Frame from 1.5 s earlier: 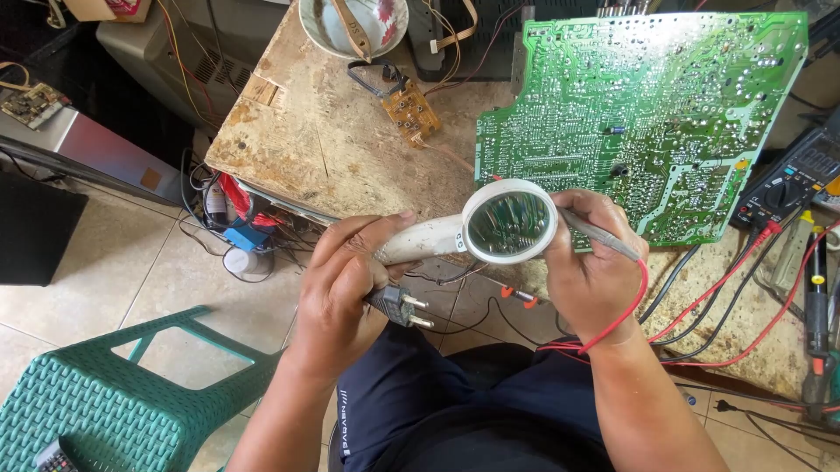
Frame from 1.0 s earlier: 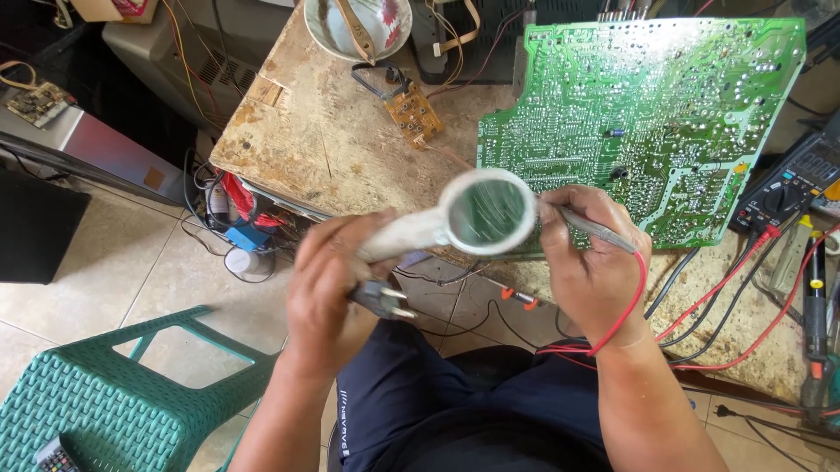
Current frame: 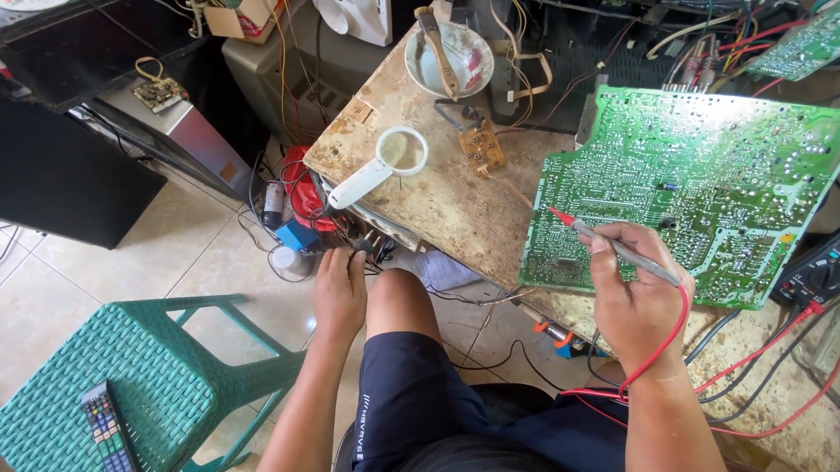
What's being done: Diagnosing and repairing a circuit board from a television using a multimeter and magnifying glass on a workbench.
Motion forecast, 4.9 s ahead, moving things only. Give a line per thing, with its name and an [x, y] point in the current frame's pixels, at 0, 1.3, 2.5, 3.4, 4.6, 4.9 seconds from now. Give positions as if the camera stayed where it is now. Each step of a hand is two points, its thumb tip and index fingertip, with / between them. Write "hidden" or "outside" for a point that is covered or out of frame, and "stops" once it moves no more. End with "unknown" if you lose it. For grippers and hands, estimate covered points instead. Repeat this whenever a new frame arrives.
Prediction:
left hand: [358, 254]/[357, 260] [368, 234]/[360, 233] [370, 237]/[363, 238] [371, 238]/[365, 239] stops
right hand: [602, 239]/[595, 235] [603, 248]/[592, 245] [615, 246]/[611, 247] [610, 240]/[607, 243] [610, 233]/[593, 236] [609, 234]/[592, 235]

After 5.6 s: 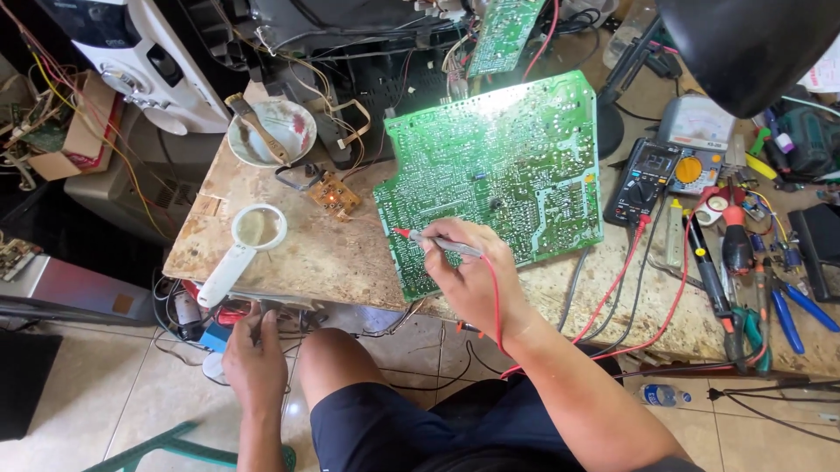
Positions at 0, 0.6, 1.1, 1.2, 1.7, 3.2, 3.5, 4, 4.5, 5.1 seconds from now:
multimeter probe with red lead: [442, 243] [427, 249] [420, 251] [419, 252] [432, 252] [719, 303] [741, 278] stops
large green and yellow TV circuit board: [492, 181] [492, 181] [492, 181] [492, 181] [492, 181] [492, 181] [492, 181] [499, 203] [528, 248] [506, 263]
left hand: [268, 317]/[264, 315] [269, 315]/[266, 319] [272, 313]/[266, 321] [274, 313]/[268, 321] [271, 320]/[267, 325] [398, 377]/[385, 370] [371, 272]/[360, 246] [394, 268]/[386, 249] [359, 330]/[372, 326] [334, 303]/[344, 298]
right hand: [425, 245]/[423, 241] [429, 241]/[420, 245] [427, 244]/[421, 245] [425, 243]/[420, 244] [423, 248]/[417, 250] [670, 296]/[667, 264] [711, 216]/[692, 191] [608, 145]/[598, 122] [670, 246]/[661, 194] [636, 269]/[632, 234]

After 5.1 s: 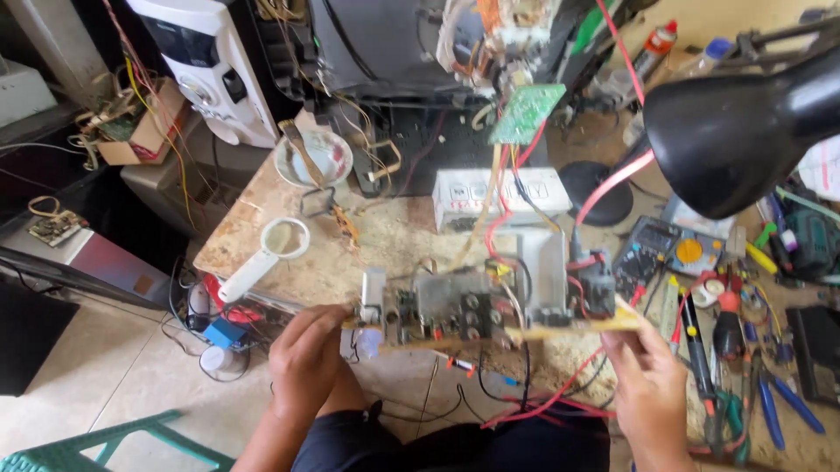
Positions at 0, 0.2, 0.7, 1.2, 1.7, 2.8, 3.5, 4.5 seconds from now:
large green and yellow TV circuit board: [492, 308] [486, 281] [472, 282] [472, 285] [473, 331] [479, 333] [459, 314] [466, 330]
white printed cardboard box: [499, 199] [499, 199] [499, 199] [499, 199] [499, 199] [466, 216] stops
left hand: [334, 317]/[343, 314] [362, 333]/[340, 305] [486, 385]/[458, 337] [594, 411]/[569, 352] [313, 374]/[302, 331] [333, 330]/[331, 327] [320, 315]/[319, 319] [324, 333]/[319, 331]
right hand: [608, 333]/[611, 301] [596, 327]/[599, 294] [605, 314]/[603, 301] [605, 325]/[602, 312] [601, 352]/[595, 340] [516, 248]/[513, 177] [552, 331]/[554, 334] [552, 347]/[548, 351]

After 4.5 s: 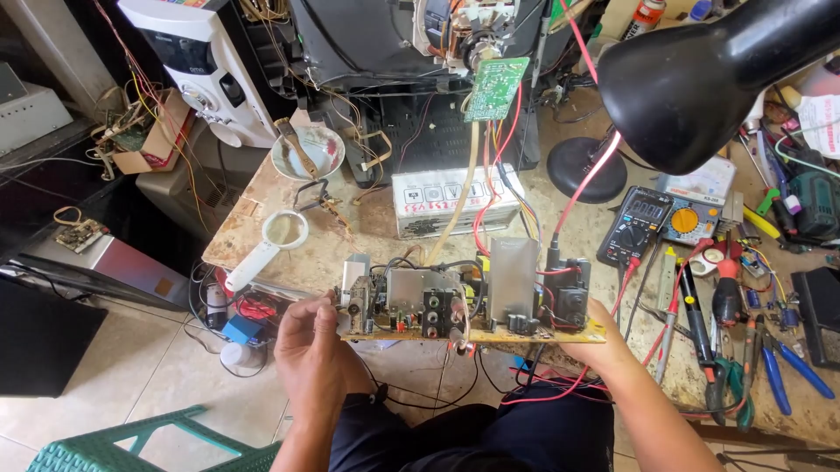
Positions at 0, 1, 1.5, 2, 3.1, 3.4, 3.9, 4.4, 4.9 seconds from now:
large green and yellow TV circuit board: [466, 304] [465, 322] [481, 326] [475, 306] [483, 200] [495, 201] [488, 197] stops
left hand: [327, 308]/[323, 307] [330, 318]/[329, 317] [337, 329]/[332, 325] [317, 337]/[311, 329] [382, 230]/[373, 221] [347, 198]/[341, 191] [354, 145]/[383, 124] [340, 120]/[349, 108] [340, 113]/[342, 112]
right hand: [555, 321]/[552, 325] [551, 334]/[546, 325] [595, 323]/[582, 318] [579, 303]/[572, 288] [570, 189]/[570, 180] [577, 187]/[570, 183] [627, 235]/[616, 232] [597, 321]/[595, 299] [380, 155]/[381, 149]

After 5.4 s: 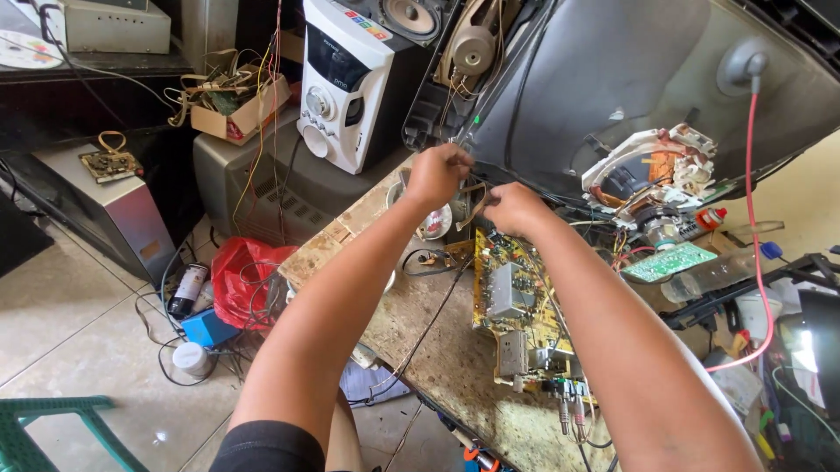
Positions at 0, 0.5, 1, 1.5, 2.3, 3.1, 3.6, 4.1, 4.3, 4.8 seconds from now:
small brown circuit board: [455, 253] hidden hidden hidden [461, 256] [462, 258] [461, 262] [451, 263] [453, 267] [454, 276]
thin wire with white connector: hidden [481, 163] [499, 181] [501, 193] [495, 196] stops
left hand: [469, 172]/[473, 166] [445, 204]/[452, 185] [434, 284]/[438, 281] [479, 236]/[481, 224] [472, 255]/[471, 251] [472, 260]/[471, 254] [468, 265]/[473, 258] [443, 307]/[448, 278] [444, 297]/[454, 262] [463, 299]/[446, 263]
right hand: [480, 216]/[483, 209] [495, 165]/[494, 172] [506, 173]/[504, 173] [499, 192]/[512, 173] [500, 249]/[502, 247] [491, 250]/[493, 251] [495, 253]/[492, 250] outside outside outside

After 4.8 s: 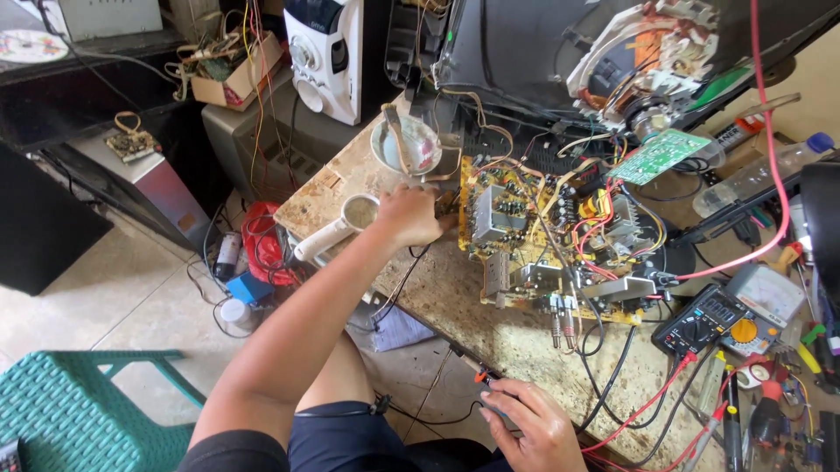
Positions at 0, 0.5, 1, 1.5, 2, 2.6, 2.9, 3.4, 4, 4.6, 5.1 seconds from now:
white magnifying glass: [341, 227] [341, 227] [341, 227] [341, 227] [341, 227] [341, 227] [341, 227] [344, 194] stops
black power plug with cord: hidden hidden hidden hidden hidden hidden hidden hidden hidden [354, 335] [259, 192]
small brown circuit board: [444, 206] [436, 195] [432, 197] [434, 189] [438, 183] [434, 197] [428, 213] [420, 214] stops
left hand: [450, 226]/[434, 194] [409, 214]/[417, 202] [423, 235]/[431, 184] [416, 208]/[426, 165] [430, 205]/[426, 178] [442, 237]/[418, 208] [444, 236]/[417, 200] [333, 213]/[344, 184] [398, 238]/[384, 216] [370, 331]/[355, 315] [254, 189]/[254, 185]
right hand: [486, 410]/[485, 399] [494, 402]/[492, 386] [470, 406]/[468, 391] [504, 324]/[510, 325] [520, 168]/[518, 159] [500, 159]/[497, 156] [515, 154]/[511, 154] [445, 416]/[441, 391] [483, 439]/[479, 416] [425, 460]/[421, 436] [426, 451]/[421, 429]

